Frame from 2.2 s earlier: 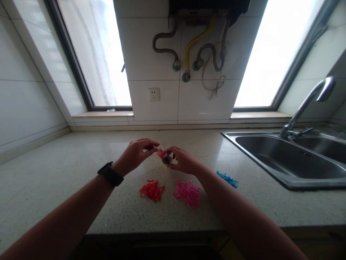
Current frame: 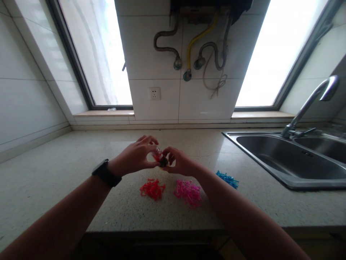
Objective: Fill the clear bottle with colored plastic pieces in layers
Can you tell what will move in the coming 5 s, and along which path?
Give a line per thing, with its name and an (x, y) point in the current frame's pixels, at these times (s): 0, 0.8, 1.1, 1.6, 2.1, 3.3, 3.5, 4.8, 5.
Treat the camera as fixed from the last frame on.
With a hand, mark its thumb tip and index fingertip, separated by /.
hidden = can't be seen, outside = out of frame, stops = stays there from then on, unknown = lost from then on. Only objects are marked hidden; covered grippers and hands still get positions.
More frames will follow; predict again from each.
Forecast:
clear bottle: (161, 158) (155, 151) (153, 151) (154, 151) (154, 152) (158, 157) (158, 157) (159, 154) (160, 155)
bunch of red plastic pieces: (154, 189) (154, 189) (154, 189) (153, 185) (156, 159) (165, 149) (165, 149) (162, 151) (162, 153)
left hand: (159, 164)/(159, 156) (158, 153)/(157, 152) (157, 152)/(156, 151) (158, 153)/(156, 151) (157, 155)/(156, 151) (163, 162)/(159, 157) stops
right hand: (164, 170)/(163, 158) (159, 168)/(166, 163) (153, 200)/(151, 182) (154, 191)/(157, 189) (156, 164)/(156, 162) (166, 150)/(163, 149) (166, 150)/(163, 149) (169, 148)/(166, 144) (166, 154)/(163, 149)

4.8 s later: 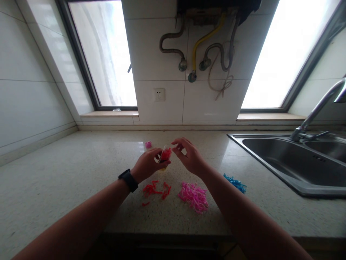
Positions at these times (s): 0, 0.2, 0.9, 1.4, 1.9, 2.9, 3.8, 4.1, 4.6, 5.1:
clear bottle: (164, 155) (165, 157) (169, 150) (172, 152) (172, 152) (169, 157) (167, 158) (168, 157) (167, 155) (158, 149)
bunch of red plastic pieces: (150, 189) (150, 189) (150, 189) (151, 190) (156, 185) (155, 144) (161, 151) (162, 152) hidden hidden
left hand: (169, 163)/(165, 159) (170, 164)/(165, 159) (165, 162)/(164, 150) (147, 207)/(156, 184) (152, 189)/(157, 188) (157, 146)/(157, 145) (160, 150)/(161, 153) (159, 148)/(160, 151) (155, 162)/(152, 164) (161, 154)/(163, 153)
right hand: (174, 150)/(171, 146) (172, 156)/(169, 151) (170, 164)/(170, 152) (174, 164)/(173, 153) (175, 165)/(173, 153) (172, 170)/(168, 158) (172, 170)/(168, 159) (172, 170)/(168, 158) (172, 168)/(170, 157) (164, 164)/(169, 156)

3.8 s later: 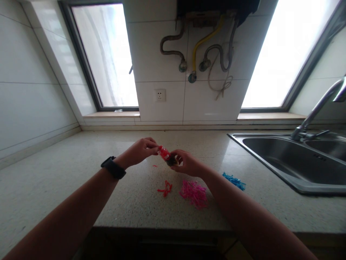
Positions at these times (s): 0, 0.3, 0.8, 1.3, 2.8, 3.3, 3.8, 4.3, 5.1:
clear bottle: (168, 157) (169, 156) (168, 154) (159, 148) (152, 146) (159, 154) stops
bunch of red plastic pieces: (166, 189) (166, 189) (166, 189) (166, 189) (166, 187) (166, 188) (165, 191) (164, 193) (164, 170)
left hand: (161, 149)/(162, 152) (160, 146)/(161, 149) (156, 160)/(153, 162) (162, 153)/(164, 152) (156, 149)/(156, 146) (161, 157)/(161, 154) (161, 157)/(161, 155) (161, 157)/(161, 155) (163, 161)/(161, 158)
right hand: (172, 168)/(169, 158) (173, 168)/(169, 157) (172, 166)/(170, 156) (165, 163)/(170, 155) (168, 181)/(165, 183) (173, 192)/(164, 189) (168, 188)/(167, 189) (167, 198)/(158, 191) (167, 173)/(164, 172)

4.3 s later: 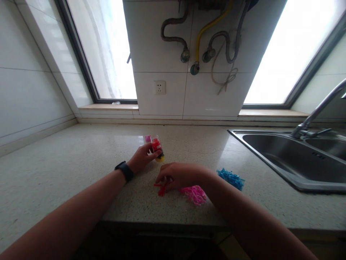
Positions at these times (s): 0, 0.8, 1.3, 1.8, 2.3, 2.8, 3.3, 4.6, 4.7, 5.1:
clear bottle: (158, 149) (159, 150) (163, 153) (164, 152) (173, 148) (177, 146) (170, 154) (168, 157) stops
bunch of red plastic pieces: (162, 188) (162, 165) (166, 148) (166, 148) hidden hidden hidden hidden hidden hidden
few red plastic pieces: hidden (169, 183) (169, 183) (169, 183) (169, 183) (168, 184) (164, 140) hidden hidden hidden
left hand: (160, 152)/(160, 150) (162, 155)/(159, 152) (166, 159)/(162, 153) (167, 158)/(162, 154) (171, 166)/(165, 162) (166, 185)/(165, 184) (165, 142)/(163, 143) (169, 151)/(166, 156) (168, 147)/(166, 152) (171, 157)/(169, 156)
right hand: (165, 193)/(156, 186) (165, 168)/(163, 167) (169, 148)/(165, 147) (174, 142)/(168, 137) (172, 148)/(172, 144) (176, 146)/(176, 142) (168, 157)/(168, 148) (166, 161)/(166, 153) stops

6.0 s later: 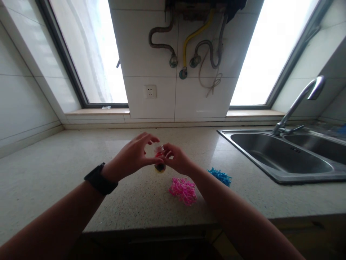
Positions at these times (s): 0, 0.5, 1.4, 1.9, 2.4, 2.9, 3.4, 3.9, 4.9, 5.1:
clear bottle: (159, 159) (162, 155) (163, 159) (163, 160) (163, 159) (164, 161) (164, 162) (163, 161) (173, 154) (184, 146)
bunch of pink plastic pieces: (184, 191) (184, 191) (184, 191) (184, 188) (186, 175) (174, 147) (169, 153) (166, 152) (177, 149) (187, 142)
left hand: (161, 162)/(158, 143) (166, 166)/(164, 157) (165, 172)/(164, 165) (166, 172)/(164, 165) (165, 171)/(163, 163) (163, 171)/(164, 162) (163, 172)/(164, 161) (163, 171)/(164, 161) (170, 172)/(167, 156) (173, 187)/(175, 166)
right hand: (158, 159)/(159, 153) (161, 157)/(164, 150) (187, 202)/(186, 190) (187, 192)/(186, 191) (187, 178)/(186, 177) (173, 148)/(174, 148) (171, 153)/(169, 155) (169, 151)/(168, 151) (172, 159)/(174, 153) (181, 151)/(183, 146)

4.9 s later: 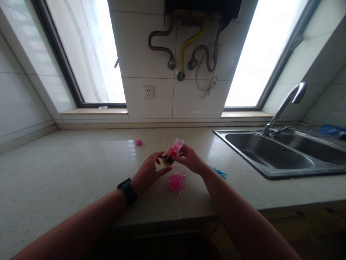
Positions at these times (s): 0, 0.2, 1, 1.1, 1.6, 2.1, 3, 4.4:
clear bottle: (172, 152) (183, 145) (178, 150) (178, 151) (174, 154) (166, 158) (166, 158) (165, 155)
bunch of pink plastic pieces: (176, 147) (186, 141) (180, 146) (179, 147) (174, 152) hidden hidden hidden
bunch of pink plastic pieces: (176, 183) (176, 183) (178, 180) (176, 180) (161, 153) (161, 148) (161, 153) (161, 150)
left hand: (170, 169)/(167, 154) (173, 183)/(174, 164) (175, 182)/(176, 183) (173, 181)/(174, 182) (163, 156)/(163, 155) (162, 152)/(163, 149) (156, 153)/(161, 158) (157, 152)/(164, 143)
right hand: (172, 158)/(173, 152) (180, 149)/(182, 145) (177, 156)/(179, 151) (177, 157)/(179, 151) (173, 161)/(175, 154) (167, 166)/(167, 158) (168, 164)/(168, 157) (167, 162)/(167, 155)

